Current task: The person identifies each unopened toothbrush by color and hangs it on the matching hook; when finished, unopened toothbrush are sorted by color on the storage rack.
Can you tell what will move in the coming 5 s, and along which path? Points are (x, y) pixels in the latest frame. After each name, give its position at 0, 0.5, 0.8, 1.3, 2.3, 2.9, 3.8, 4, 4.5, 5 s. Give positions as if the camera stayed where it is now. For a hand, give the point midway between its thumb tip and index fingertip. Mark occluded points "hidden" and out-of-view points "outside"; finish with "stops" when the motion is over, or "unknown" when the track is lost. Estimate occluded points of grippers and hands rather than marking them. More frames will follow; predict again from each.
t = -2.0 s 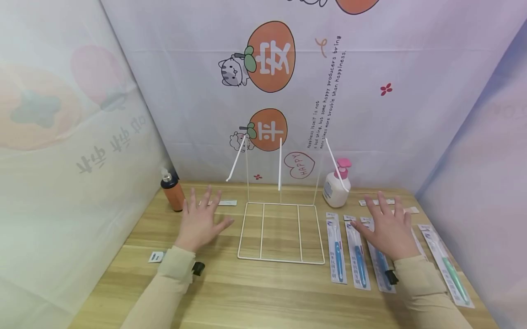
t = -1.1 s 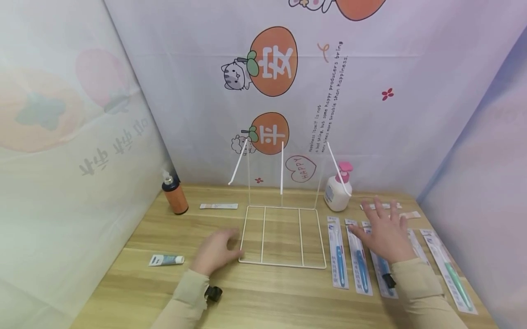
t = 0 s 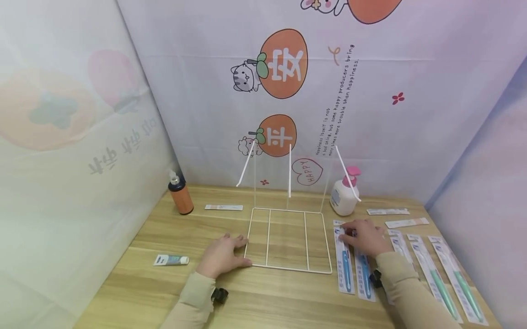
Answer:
blue toothbrush in packaging: (344, 258) (341, 244) (333, 229) (306, 230) (291, 209) (288, 184) (288, 176) stops
right hand: (345, 233) (345, 217) (339, 207) (315, 214) (296, 195) (296, 169) (296, 162) (296, 162) (296, 163) (305, 171)

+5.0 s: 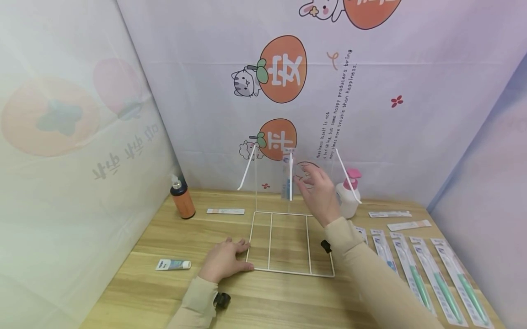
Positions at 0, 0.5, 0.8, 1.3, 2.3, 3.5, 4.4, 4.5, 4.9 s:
blue toothbrush in packaging: (361, 235) (361, 235) (361, 235) (361, 235) (364, 264) (334, 236) (295, 237) (294, 236) (292, 229)
right hand: (305, 174) (341, 199) (358, 219) (369, 238) (364, 239) (336, 211) (300, 219) (299, 219) (296, 212)

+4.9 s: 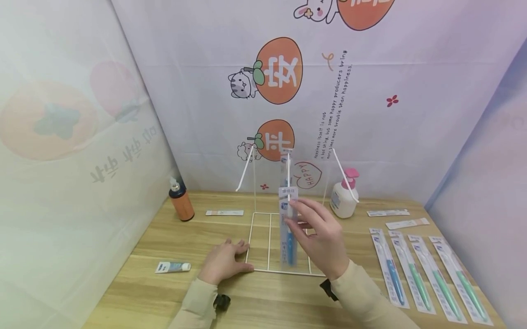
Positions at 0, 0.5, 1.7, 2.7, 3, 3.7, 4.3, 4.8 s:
blue toothbrush in packaging: (288, 228) (285, 203) (285, 187) (285, 183) stops
right hand: (293, 212) (292, 193) (292, 174) (292, 173) (292, 174) (311, 188) (363, 215) (390, 234)

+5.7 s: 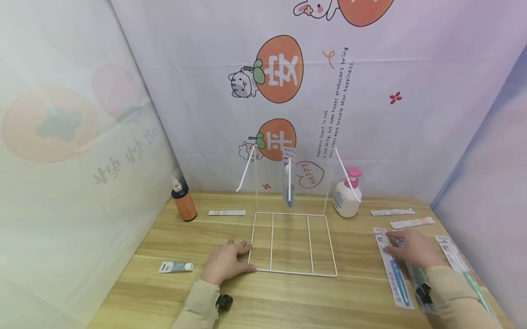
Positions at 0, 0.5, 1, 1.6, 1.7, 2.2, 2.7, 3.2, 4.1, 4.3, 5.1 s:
blue toothbrush in packaging: (394, 268) (393, 266) (381, 253) (341, 243) (334, 242) (308, 238) (293, 236) (290, 219) (286, 194) (287, 192) (288, 190)
right hand: (391, 242) (389, 237) (381, 224) (344, 220) (338, 220) (314, 219) (298, 220) (296, 206) (293, 183) stops

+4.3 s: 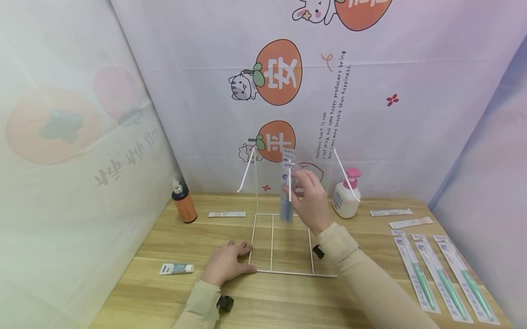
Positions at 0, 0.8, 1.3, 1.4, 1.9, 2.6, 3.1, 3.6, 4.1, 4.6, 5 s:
green toothbrush in packaging: (416, 271) (416, 271) (416, 271) (416, 271) (416, 271) (416, 271) (416, 271) (416, 271) (426, 276) (421, 268) hidden
right hand: (293, 182) (294, 181) (297, 183) (300, 185) (340, 209) (407, 229) (409, 243) (409, 243) (407, 241) (400, 228) (388, 213)

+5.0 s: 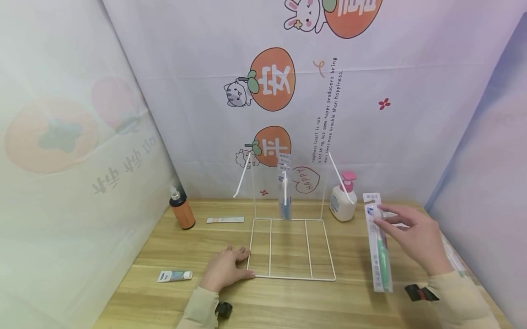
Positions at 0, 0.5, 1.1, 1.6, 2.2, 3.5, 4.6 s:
green toothbrush in packaging: (378, 244) (370, 248) (349, 240) (334, 207) (327, 188) (328, 184) (325, 183)
right hand: (383, 215) (379, 223) (359, 222) (344, 193) (337, 175) (339, 171) (424, 228)

